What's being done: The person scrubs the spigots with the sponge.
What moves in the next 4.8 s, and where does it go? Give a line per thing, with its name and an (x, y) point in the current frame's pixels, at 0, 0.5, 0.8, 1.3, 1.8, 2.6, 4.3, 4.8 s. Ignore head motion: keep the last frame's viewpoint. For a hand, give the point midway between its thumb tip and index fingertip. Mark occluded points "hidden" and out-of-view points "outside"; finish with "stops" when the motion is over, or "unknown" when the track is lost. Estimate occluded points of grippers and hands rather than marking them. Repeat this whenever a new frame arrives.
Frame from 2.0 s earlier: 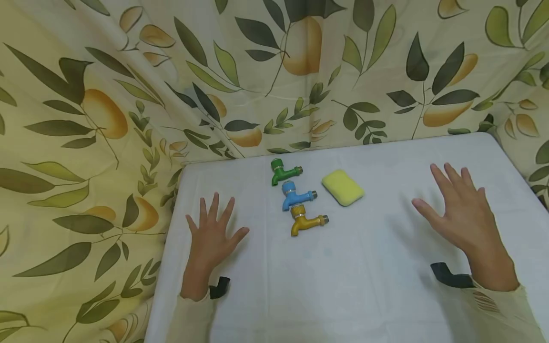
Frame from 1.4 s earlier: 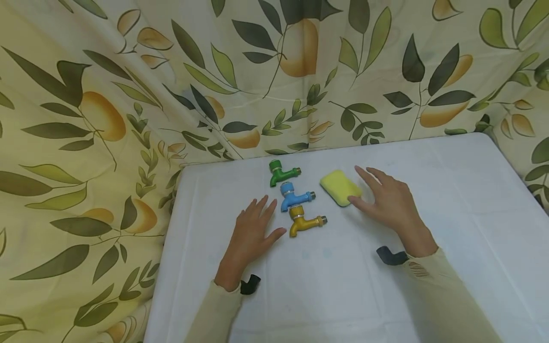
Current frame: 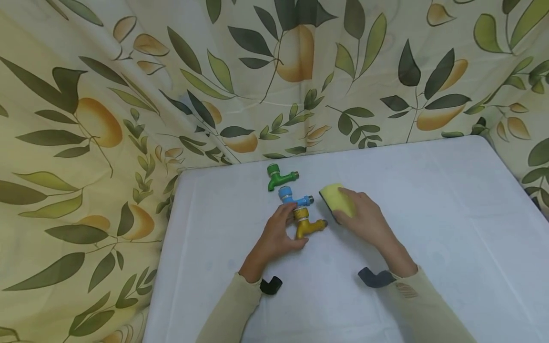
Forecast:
yellow sponge: (338, 202) (328, 219) (337, 210) (326, 215) (329, 210) (323, 216) hidden (326, 222)
yellow spigot: (307, 225) (308, 226) (308, 223) (306, 223) (309, 224) (307, 231) (304, 207) (310, 239)
right hand: (347, 200) (335, 218) (342, 208) (336, 213) (328, 219) (327, 222) unknown

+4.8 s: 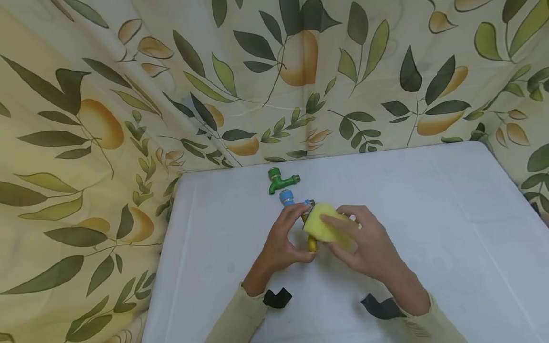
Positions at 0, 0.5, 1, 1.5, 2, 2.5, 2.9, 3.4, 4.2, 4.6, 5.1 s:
yellow sponge: (329, 226) (335, 222) (337, 218) (329, 242) (328, 241) (327, 234) (330, 230) (329, 228) (342, 218) stops
yellow spigot: (312, 242) (315, 240) (315, 237) (313, 218) (308, 219) (298, 226) (301, 233) (304, 236) (319, 233) (320, 234) (316, 228)
right hand: (336, 226) (339, 226) (339, 225) (335, 239) (334, 236) (334, 234) (337, 229) (340, 222) (346, 218) stops

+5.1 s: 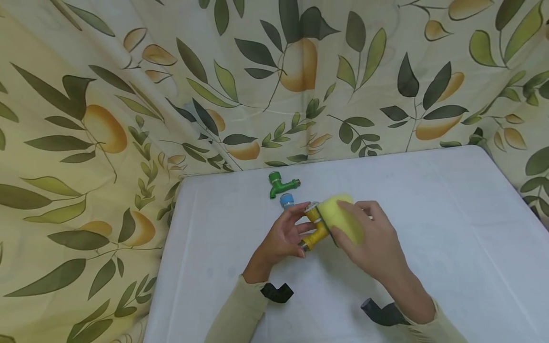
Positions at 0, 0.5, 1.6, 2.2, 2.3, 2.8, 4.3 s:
yellow sponge: (341, 220) (326, 232) (345, 221) (340, 219) (331, 229) (340, 220) (343, 227)
yellow spigot: (317, 231) (313, 208) (317, 227) (318, 234) (312, 244) (316, 236) (317, 239)
left hand: (318, 227) (319, 226) (316, 227) (322, 226) (321, 227) (329, 231) (331, 237)
right hand: (344, 220) (333, 232) (345, 224) (341, 224) (340, 227) (343, 223) (351, 223)

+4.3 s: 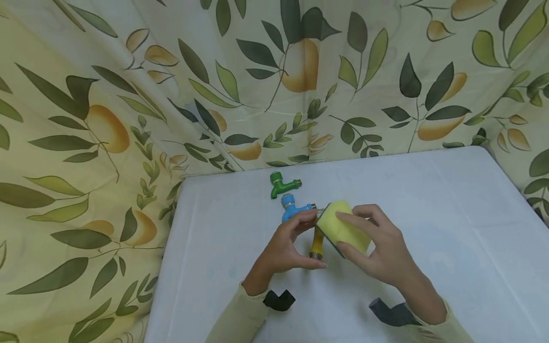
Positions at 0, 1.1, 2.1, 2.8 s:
yellow sponge: (344, 228) (340, 222) (320, 233) (329, 232)
yellow spigot: (317, 239) (308, 215) (307, 208) (302, 215)
left hand: (332, 238) (305, 208) (306, 207) (305, 203)
right hand: (352, 224) (345, 223) (331, 230) (341, 226)

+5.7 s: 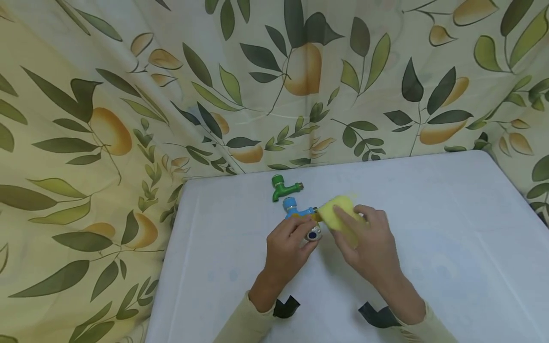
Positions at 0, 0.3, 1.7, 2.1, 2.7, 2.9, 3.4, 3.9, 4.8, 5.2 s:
yellow sponge: (341, 220) (340, 219) (363, 213) (365, 214) (342, 229) (355, 219) (365, 221) (367, 224) stops
yellow spigot: (311, 227) (309, 224) (323, 222) (319, 222) (314, 234) (317, 233) (308, 239) (311, 242) (310, 237) (310, 237)
left hand: (327, 227) (331, 231) (320, 223) (318, 222) (318, 221) (316, 221) (312, 223) (316, 223) (300, 211) (300, 213)
right hand: (347, 218) (347, 215) (368, 213) (367, 215) (350, 226) (361, 219) (371, 220) (373, 223) stops

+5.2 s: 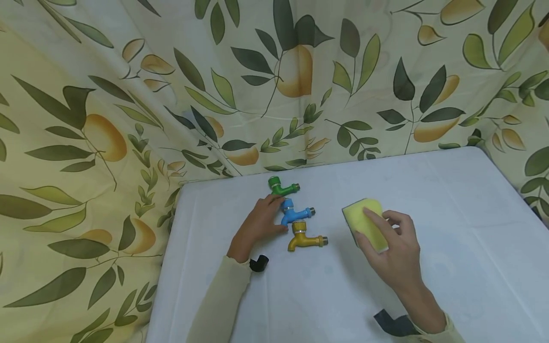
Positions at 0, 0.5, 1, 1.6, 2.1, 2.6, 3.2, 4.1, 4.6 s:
yellow sponge: (365, 224) (366, 225) (365, 224) (351, 207) (326, 215) (320, 219) (327, 215) (324, 226) (324, 227)
blue spigot: (295, 213) (294, 214) (288, 210) (303, 220) (305, 221) (305, 229) (305, 229) (305, 234) (307, 241)
left hand: (296, 213) (296, 213) (291, 210) (304, 219) (315, 219) (319, 221) (320, 223) (322, 225) (324, 227)
right hand: (371, 223) (372, 225) (371, 223) (356, 207) (336, 211) (327, 218) (329, 221) (332, 225) (333, 224)

